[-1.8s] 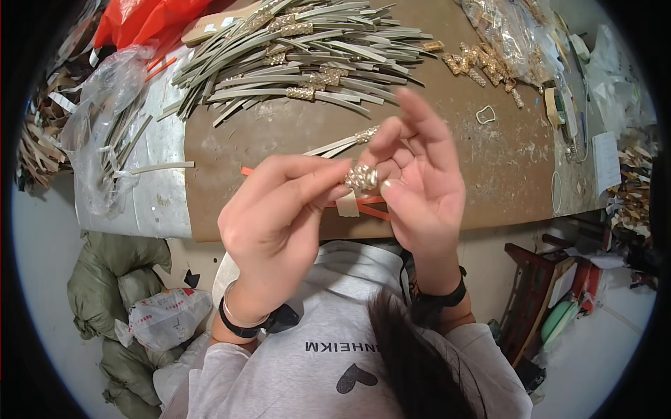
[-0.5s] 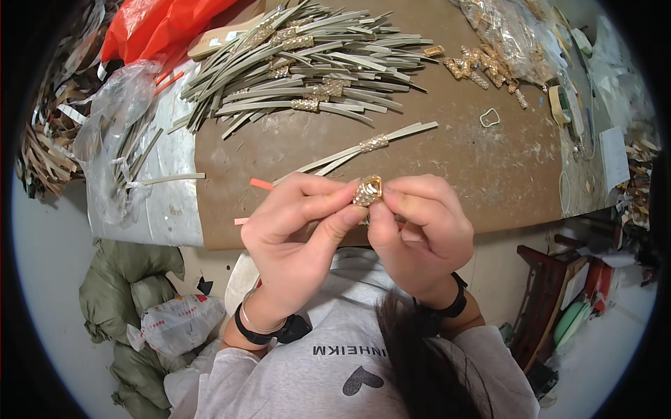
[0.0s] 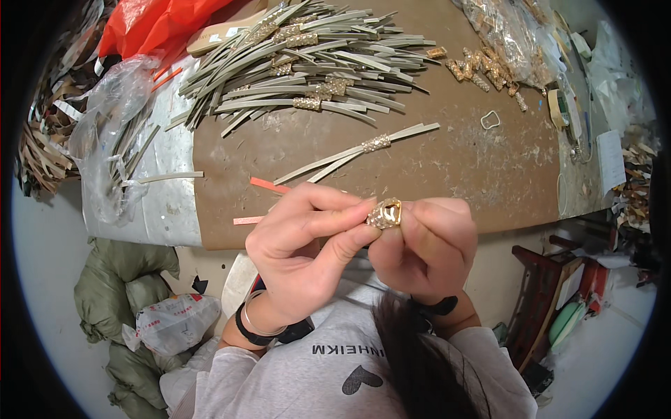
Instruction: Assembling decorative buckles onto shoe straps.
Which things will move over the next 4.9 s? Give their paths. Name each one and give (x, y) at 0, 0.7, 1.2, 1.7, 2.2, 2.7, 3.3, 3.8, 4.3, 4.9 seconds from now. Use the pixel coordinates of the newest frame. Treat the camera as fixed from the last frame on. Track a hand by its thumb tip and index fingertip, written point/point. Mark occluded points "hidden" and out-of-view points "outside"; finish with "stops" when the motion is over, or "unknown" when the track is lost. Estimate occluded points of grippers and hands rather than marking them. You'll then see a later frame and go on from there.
gold rhinestone buckle: (385, 214) (371, 212) (376, 194) (392, 184) (397, 150) (395, 151) (386, 155) stops
bunch of grey-beige straps: (391, 214) (374, 209) (372, 189) (406, 178) (406, 146) (404, 147) (396, 150) stops
left hand: (370, 231)/(367, 207) (366, 231)/(361, 219) (370, 219)/(363, 202) (367, 201)/(375, 184) (384, 167)/(387, 155) (379, 167)/(383, 153) (372, 170)/(374, 155) (371, 172)/(376, 158) stops
right hand: (378, 224)/(393, 214) (371, 225)/(382, 214) (384, 215)/(423, 154) (438, 170)/(430, 160) (460, 168)/(453, 151) (425, 189)/(417, 153) unknown

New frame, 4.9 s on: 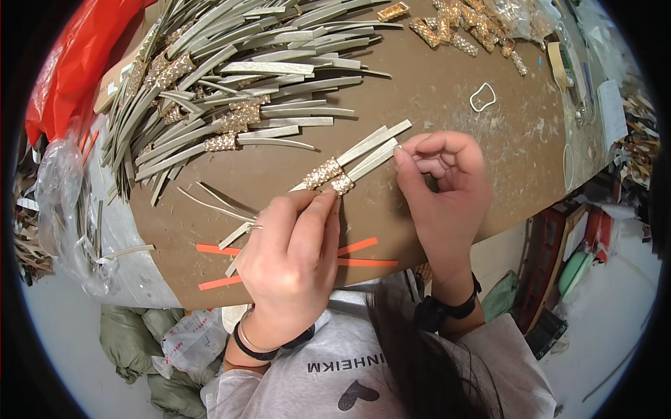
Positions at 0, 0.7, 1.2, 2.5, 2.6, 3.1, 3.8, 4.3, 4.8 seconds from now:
gold rhinestone buckle: (342, 184) (340, 183) (143, 44) hidden hidden hidden hidden hidden hidden
bunch of grey-beige straps: (355, 174) (355, 172) (153, 28) hidden hidden hidden hidden hidden hidden
bunch of grey-beige straps: hidden hidden hidden (76, 244) (105, 283) (311, 276) (374, 229) (399, 215) (402, 235)
left hand: (326, 211)/(326, 197) (326, 211)/(323, 196) (134, 74)/(126, 61) (96, 260)/(95, 252) (127, 296)/(125, 285) (292, 300)/(301, 281) (365, 245)/(356, 190) (373, 236)/(377, 210) (387, 253)/(379, 228)
right hand: (401, 155)/(416, 147) (417, 139)/(431, 138) (450, 146)/(457, 119) (350, 260)/(330, 256) (263, 314)/(226, 284) (354, 232)/(323, 233) (398, 225)/(380, 220) (424, 212)/(412, 168) (427, 233)/(397, 212)

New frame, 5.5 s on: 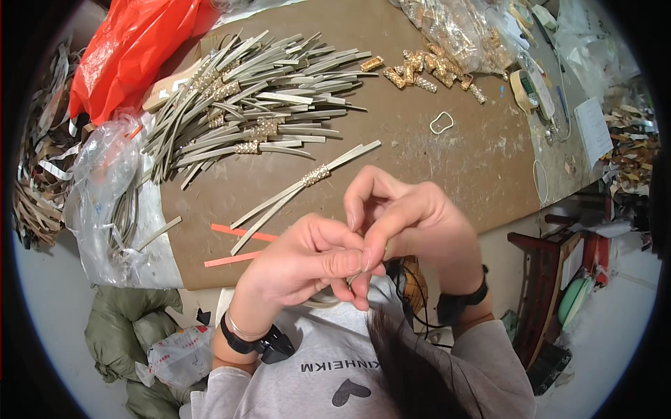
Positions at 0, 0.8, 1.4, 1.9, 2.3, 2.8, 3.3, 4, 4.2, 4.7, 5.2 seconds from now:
bunch of grey-beige straps: (359, 270) (358, 208) (343, 234) (330, 233) (320, 238) (327, 230) (341, 209) (382, 214) (368, 226) (354, 239) (353, 240)
gold rhinestone buckle: hidden (399, 192) (379, 218) (361, 219) (345, 228) (340, 224) (347, 189) (362, 215) (350, 203) (346, 226) (343, 229)
left hand: (354, 257)/(378, 262) (350, 217)/(353, 203) (342, 247)/(342, 235) (326, 238)/(325, 230) (317, 239)/(319, 222) (319, 238)/(317, 220) (331, 214)/(326, 195) (339, 227)/(351, 214) (336, 218)/(343, 199) (322, 231)/(326, 213) (321, 235)/(325, 213)
right hand: (375, 258)/(364, 256) (411, 206)/(399, 159) (383, 223)/(380, 198) (371, 217)/(359, 201) (358, 222)/(342, 210) (357, 221)/(343, 207) (366, 207)/(360, 192) (439, 184)/(465, 170) (442, 215)/(449, 181) (356, 228)/(368, 149) (352, 237)/(366, 159)

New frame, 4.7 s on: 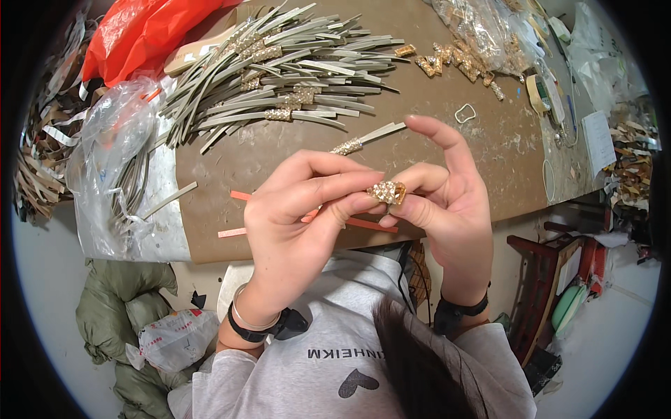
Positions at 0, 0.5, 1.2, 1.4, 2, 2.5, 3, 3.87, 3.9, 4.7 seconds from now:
bunch of grey-beige straps: (394, 206) (391, 207) (386, 197) (389, 200) (397, 179) (374, 164) (359, 163) stops
gold rhinestone buckle: (387, 193) (382, 196) (378, 193) (380, 197) (377, 181) (357, 170) (347, 169) (354, 168) stops
left hand: (364, 196)/(371, 177) (359, 201)/(368, 178) (359, 196)/(363, 178) (360, 198)/(369, 177) (345, 195)/(358, 173) (348, 182)/(349, 169) (339, 174)/(342, 161) (344, 172)/(347, 156) stops
right hand: (398, 195)/(410, 123) (392, 204)/(407, 132) (394, 199)/(425, 130) (391, 190)/(421, 121) (394, 184)/(395, 154) (435, 162)/(432, 143) (408, 190)/(400, 167) (405, 192)/(395, 168) stops

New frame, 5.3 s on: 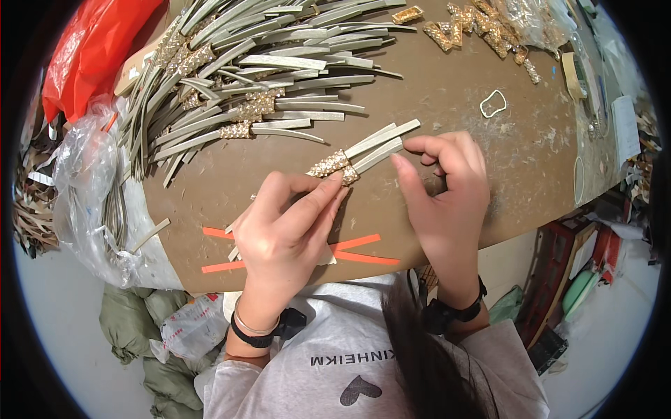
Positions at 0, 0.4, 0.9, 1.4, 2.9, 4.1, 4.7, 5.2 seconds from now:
bunch of grey-beige straps: (363, 166) (363, 166) (365, 166) (337, 170) (160, 52) stops
gold rhinestone buckle: (348, 175) (347, 175) (348, 175) (308, 182) (167, 37) stops
bunch of grey-beige straps: hidden hidden hidden hidden (108, 193) (286, 274) (363, 239) (390, 268)
left hand: (334, 195)/(333, 177) (334, 193)/(333, 177) (334, 194)/(334, 178) (271, 218)/(265, 195) (113, 203)/(112, 200) (275, 287)/(293, 267) (350, 247)/(365, 218) (377, 263)/(403, 266)
right hand: (404, 161)/(415, 149) (406, 165)/(415, 162) (430, 146)/(432, 145) (475, 144)/(474, 126) (438, 174)/(427, 158) (316, 280)/(280, 244) (407, 218)/(389, 213) (411, 248)/(410, 239)

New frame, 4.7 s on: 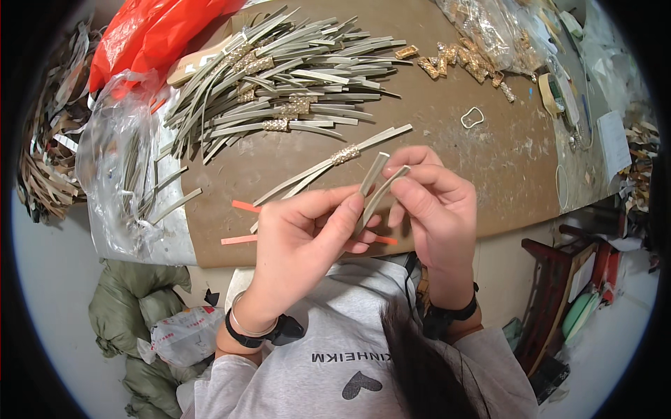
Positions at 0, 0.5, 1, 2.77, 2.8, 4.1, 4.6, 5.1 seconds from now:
bunch of grey-beige straps: (368, 197) (388, 223) (409, 223) (356, 211) (356, 213) (351, 208) (386, 208) (373, 229)
gold rhinestone buckle: hidden hidden hidden (388, 204) (389, 204) (364, 184) (369, 207) (360, 206)
left hand: (358, 201)/(370, 185) (378, 211)/(399, 229) (396, 223)/(397, 230) (345, 226)/(345, 208) (346, 228)/(346, 210) (342, 216)/(343, 191) (353, 220)/(363, 203) (340, 219)/(348, 194)
right hand: (400, 180)/(387, 177) (404, 206)/(403, 197) (414, 224)/(409, 207) (386, 212)/(381, 194) (385, 212)/(380, 194) (373, 209)/(371, 187) (426, 188)/(429, 187) (377, 217)/(390, 163)

